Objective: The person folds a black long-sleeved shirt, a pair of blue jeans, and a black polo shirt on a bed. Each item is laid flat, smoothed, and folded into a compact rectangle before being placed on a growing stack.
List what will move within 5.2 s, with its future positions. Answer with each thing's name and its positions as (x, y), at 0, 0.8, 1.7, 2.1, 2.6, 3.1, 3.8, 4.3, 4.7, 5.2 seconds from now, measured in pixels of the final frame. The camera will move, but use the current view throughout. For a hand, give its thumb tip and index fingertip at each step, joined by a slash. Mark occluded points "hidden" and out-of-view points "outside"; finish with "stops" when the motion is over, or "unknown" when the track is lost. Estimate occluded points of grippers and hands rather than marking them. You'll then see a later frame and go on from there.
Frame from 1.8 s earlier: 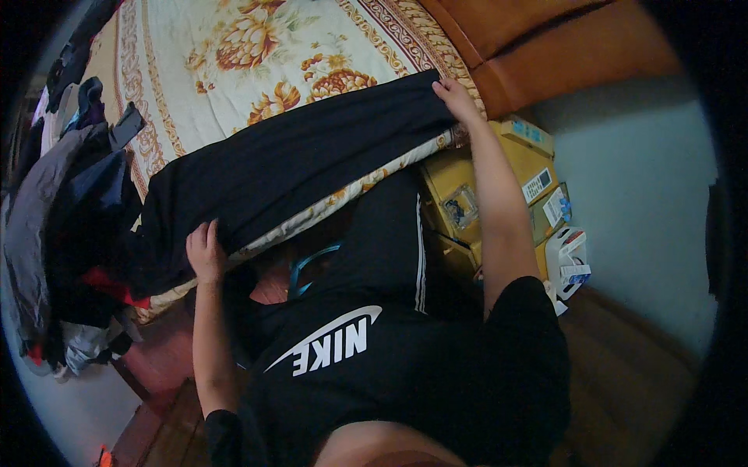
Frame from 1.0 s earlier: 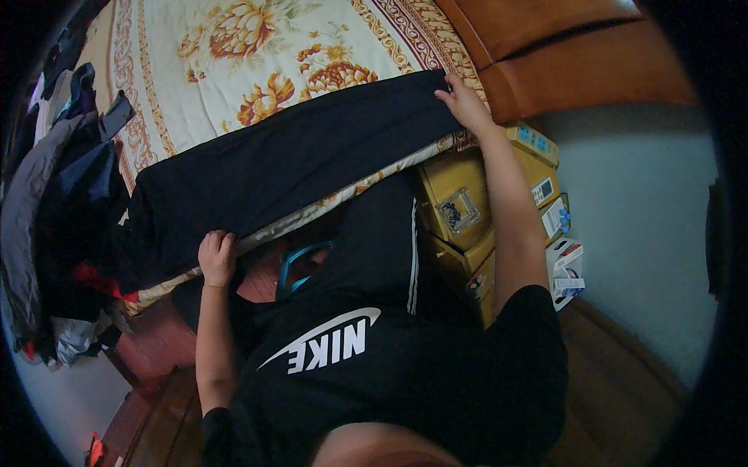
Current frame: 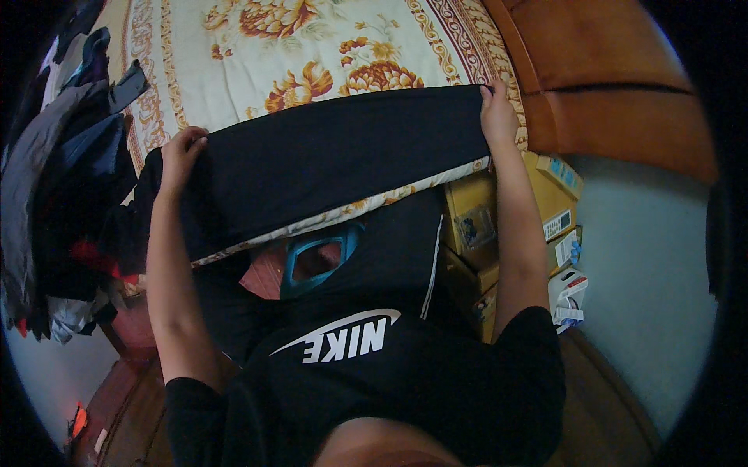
black trousers: (294, 163) (268, 177) (205, 199) (203, 207) (201, 207) (215, 187) (201, 184) (197, 192) (178, 206) (178, 208)
left hand: (201, 142)/(200, 131) (223, 245)/(221, 237) (127, 225)/(122, 239) (147, 273)/(146, 259) (129, 265)/(119, 267) (136, 209)/(140, 210) (104, 226)/(114, 213) (121, 233)/(117, 217) (106, 232)/(120, 225) (116, 226)/(125, 222)
right hand: (482, 88)/(492, 87) (485, 105)/(500, 102) (200, 150)/(194, 132) (172, 146)/(180, 120) (180, 127)/(197, 118) (173, 135)/(180, 123) (179, 121)/(181, 124) (175, 127)/(168, 113) (187, 242)/(168, 231) (164, 241)/(151, 236)

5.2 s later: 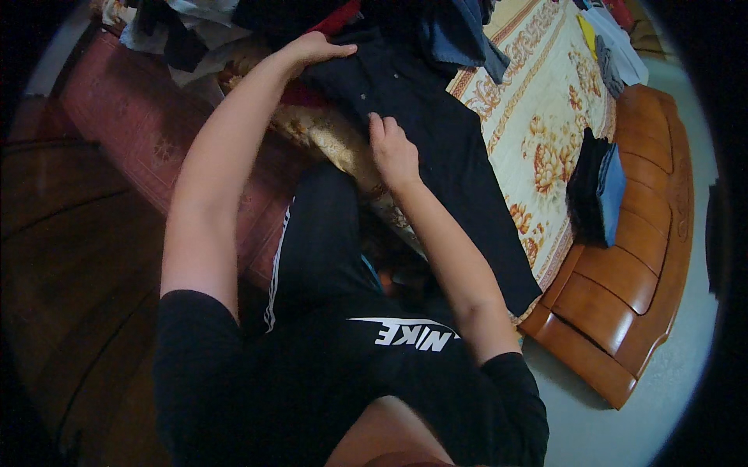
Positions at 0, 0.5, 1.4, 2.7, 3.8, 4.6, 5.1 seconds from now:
black trousers: (442, 163) (449, 172) (429, 169) (410, 160) (412, 157) (412, 159) (426, 169)
left hand: (355, 51)/(336, 52) (329, 74)/(311, 60) (303, 107)/(291, 95) (352, 75)/(346, 80) (341, 54)/(353, 42) (330, 45)/(323, 36) (302, 71)/(290, 64)
right hand: (377, 139)/(374, 118) (383, 123)/(388, 111) (350, 29)/(347, 32) (380, 50)/(376, 49) (366, 30)/(364, 32) (339, 38)/(352, 42) (336, 146)/(344, 122)

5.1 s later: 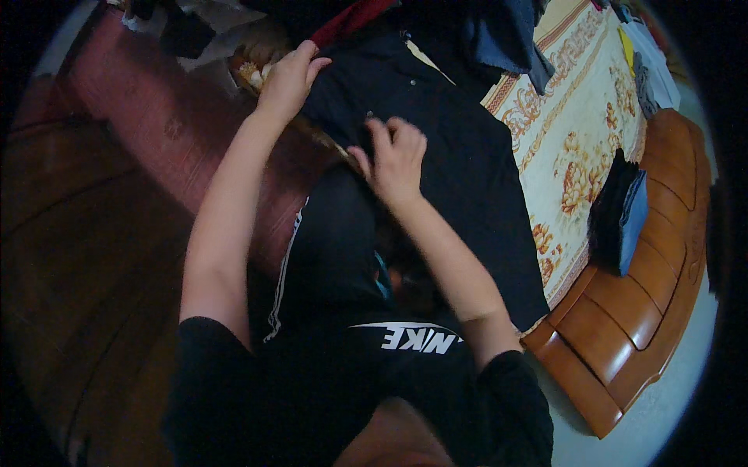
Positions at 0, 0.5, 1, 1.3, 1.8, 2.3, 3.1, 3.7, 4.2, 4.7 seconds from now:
left hand: (328, 60)/(314, 50) (325, 58)/(307, 51) (305, 77)/(298, 68) (405, 87)/(417, 64) (386, 92)/(399, 54) (414, 84)/(429, 54) (402, 89)/(412, 52) (382, 41)/(400, 17) (375, 109)/(390, 77) (392, 112)/(412, 81)
right hand: (360, 149)/(371, 125) (360, 148)/(366, 146) (355, 152)/(360, 150) (449, 137)/(480, 118) (433, 158)/(474, 139) (501, 160)/(511, 155) (487, 115)/(494, 125) (425, 137)/(464, 114) (438, 138)/(478, 119) (478, 185)/(509, 169)

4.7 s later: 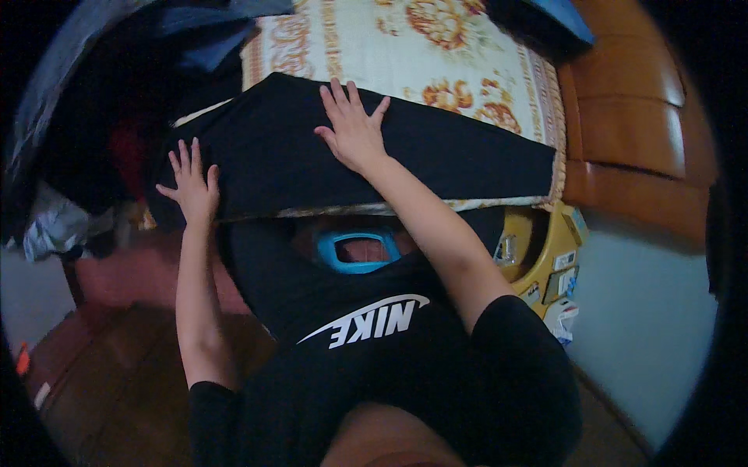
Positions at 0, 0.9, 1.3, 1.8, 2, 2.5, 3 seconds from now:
black trousers: (321, 146) (382, 154) (346, 149) (350, 148) (351, 146) (346, 149) (342, 147)
left hand: (217, 163)/(200, 138) (330, 129)/(320, 98) (334, 129)/(318, 96) (346, 123)/(333, 87) (333, 121)/(320, 85) (286, 107)/(264, 82) (232, 118)/(218, 99)
right hand: (320, 129)/(325, 90) (511, 150)/(528, 137) (537, 158)/(549, 160) (545, 160)/(554, 163) (546, 160)/(558, 162) (492, 145)/(513, 128) (466, 152)/(483, 127)

